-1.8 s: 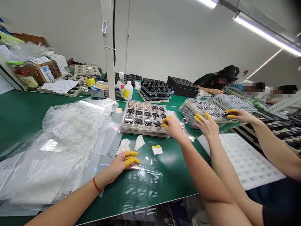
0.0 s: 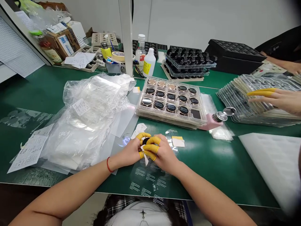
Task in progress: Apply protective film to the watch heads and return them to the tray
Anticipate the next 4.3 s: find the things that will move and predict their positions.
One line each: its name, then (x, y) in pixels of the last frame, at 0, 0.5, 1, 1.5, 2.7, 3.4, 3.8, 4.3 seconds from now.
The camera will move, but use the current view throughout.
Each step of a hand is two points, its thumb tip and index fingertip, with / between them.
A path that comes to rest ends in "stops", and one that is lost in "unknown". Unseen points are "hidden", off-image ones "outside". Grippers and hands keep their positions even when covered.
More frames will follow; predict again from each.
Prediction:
round black watch head: (145, 143) (146, 144) (142, 138) (144, 140) (149, 146) (149, 146) (148, 145) (147, 149)
clear sheet of printed protective films: (150, 178) (150, 177) (154, 164) (154, 168) (155, 177) (155, 177) (150, 179) (150, 186)
small white wiping cloth: (145, 155) (149, 146) (154, 131) stops
white scraper card with yellow edge: (178, 142) (178, 142) (178, 142) (178, 142) (178, 142) (178, 142) (177, 141) (151, 151)
left hand: (150, 153)/(153, 139) (151, 151)/(152, 138) (147, 143)/(144, 131) (149, 147)/(147, 133) (154, 154)/(155, 140) (154, 154)/(154, 140) (154, 154)/(153, 140) (154, 157)/(154, 143)
right hand: (147, 149)/(144, 149) (148, 143)/(143, 142) (158, 137)/(155, 134) (157, 138)/(156, 139) (154, 142)/(154, 144) (153, 142)/(153, 144) (177, 143)/(176, 138) (153, 152)/(149, 148)

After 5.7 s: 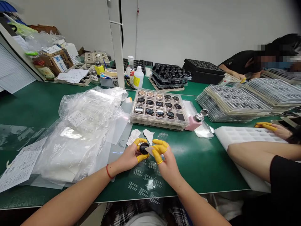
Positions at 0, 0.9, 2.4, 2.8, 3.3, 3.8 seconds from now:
round black watch head: (144, 148) (144, 150) (143, 147) (144, 144) (143, 149) (180, 116)
clear sheet of printed protective films: (147, 181) (145, 185) (148, 176) (145, 182) (142, 184) (140, 170)
white scraper card with yellow edge: (150, 150) (146, 151) (168, 139) (170, 138) stops
left hand: (149, 155)/(148, 143) (147, 158)/(149, 146) (150, 159)/(148, 143) (150, 156)/(147, 142) (148, 156)/(148, 141) (143, 142)/(142, 135)
right hand: (154, 150)/(150, 149) (153, 154)/(146, 149) (166, 144)/(162, 143) (163, 144)/(161, 145) (147, 148)/(146, 147) (185, 114)/(183, 113)

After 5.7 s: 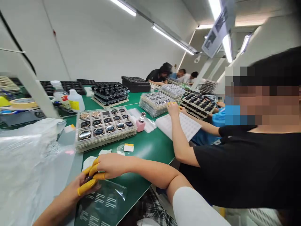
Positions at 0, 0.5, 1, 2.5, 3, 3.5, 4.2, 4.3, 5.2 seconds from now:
round black watch head: (90, 178) (90, 178) (90, 169) (75, 167) (86, 166) (95, 166) (97, 170) stops
clear sheet of printed protective films: (100, 204) (103, 209) (103, 200) (99, 170) (109, 166) (113, 172) (109, 191) stops
small white wiping cloth: (105, 152) (105, 152) (96, 170) (104, 157) stops
left hand: (99, 184)/(101, 175) (100, 186)/(103, 168) (101, 174)/(98, 163) (87, 168)/(78, 161) unknown
right hand: (94, 175)/(91, 177) (113, 164)/(113, 166) (99, 171)/(96, 173) (107, 151)/(105, 146) (110, 148)/(111, 147) (107, 149)/(109, 149) (99, 160)/(103, 163) (99, 163)/(103, 165) (100, 164)/(102, 166)

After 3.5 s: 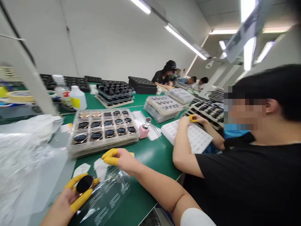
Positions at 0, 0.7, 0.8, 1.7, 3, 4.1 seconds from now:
round black watch head: (85, 184) (84, 190) (84, 190) (84, 191) (80, 194) (76, 196)
clear sheet of printed protective films: (106, 195) (98, 224) (98, 224) (98, 224) outside outside
white scraper card with yellow edge: (129, 157) (129, 157) (129, 157) (129, 157) (105, 178) (92, 199)
left hand: (94, 178)/(90, 171) (98, 192)/(96, 176) (98, 193)/(96, 176) (98, 194)/(96, 177) (99, 195)/(96, 178) (96, 199)/(94, 179)
right hand: (103, 163)/(106, 161) (92, 176)/(96, 178) (90, 179)/(96, 182) (92, 180)/(95, 183) (107, 178)/(103, 178) (101, 193)/(93, 198)

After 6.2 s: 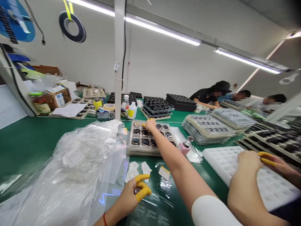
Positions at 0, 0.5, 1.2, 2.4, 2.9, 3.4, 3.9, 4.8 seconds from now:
round black watch head: (145, 125) (146, 128) (144, 183) (145, 181) (143, 179) (142, 176) (140, 173) (146, 182)
clear sheet of printed protective films: (151, 210) (151, 210) (151, 210) (151, 210) (151, 210) (151, 210) (151, 194) (155, 217)
small white wiping cloth: (146, 169) (146, 169) (146, 169) (146, 169) (149, 177) (140, 183) (148, 163) (148, 163)
left hand: (151, 188)/(150, 177) (146, 180)/(145, 172) (152, 191)/(149, 167) (150, 190)/(147, 174) (148, 188)/(145, 175) (146, 185)/(143, 172) (144, 180)/(139, 170) (151, 191)/(148, 176)
right hand: (142, 124)/(147, 123) (142, 130)/(142, 128) (147, 180)/(143, 181) (157, 178)/(156, 177) (147, 174)/(147, 176) (144, 185)/(139, 186) (154, 166)/(152, 168) (149, 178)/(150, 180)

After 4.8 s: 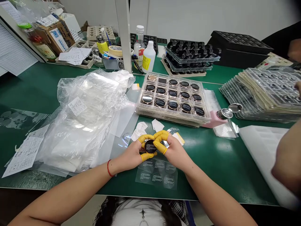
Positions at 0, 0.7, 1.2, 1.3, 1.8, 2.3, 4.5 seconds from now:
white scraper card with yellow edge: (179, 139) (179, 139) (179, 139) (179, 139) (177, 140) (152, 141) (184, 149)
right hand: (155, 142)/(156, 145) (154, 142)/(155, 145) (154, 142)/(154, 145) (157, 140)/(155, 138) (177, 141)/(177, 142) (158, 143)/(154, 143) (197, 141)/(191, 136)

